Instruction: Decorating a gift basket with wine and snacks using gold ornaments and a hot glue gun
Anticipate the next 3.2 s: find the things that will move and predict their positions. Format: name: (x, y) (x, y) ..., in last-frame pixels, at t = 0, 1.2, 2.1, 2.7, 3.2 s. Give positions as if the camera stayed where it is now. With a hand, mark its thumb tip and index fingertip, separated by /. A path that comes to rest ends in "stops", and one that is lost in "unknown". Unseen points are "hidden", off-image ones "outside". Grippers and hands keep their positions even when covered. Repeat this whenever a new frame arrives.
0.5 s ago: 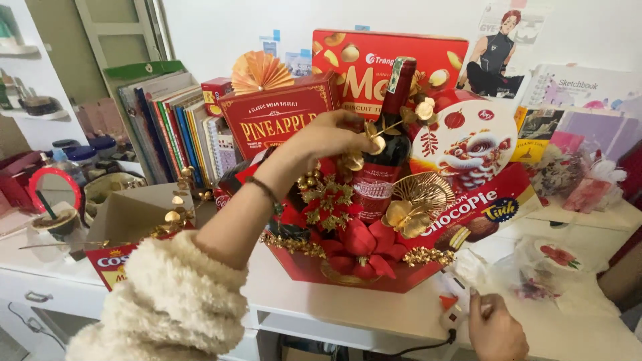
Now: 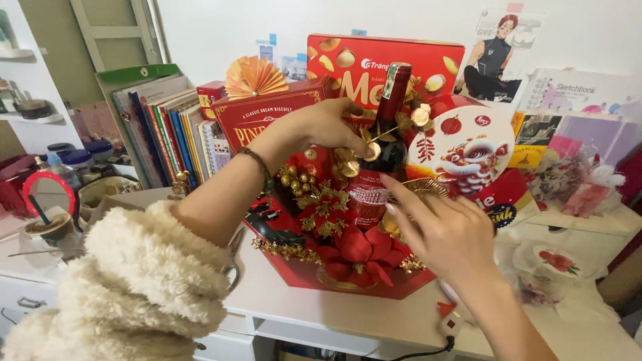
left hand: (371, 155)/(363, 114) (386, 140)/(366, 91) (262, 254)/(255, 250) (356, 160)/(341, 131) (364, 155)/(352, 128)
right hand: (394, 206)/(387, 179) (385, 164)/(378, 155) (363, 180)/(381, 183) (374, 182)/(386, 181) (388, 177)/(376, 154)

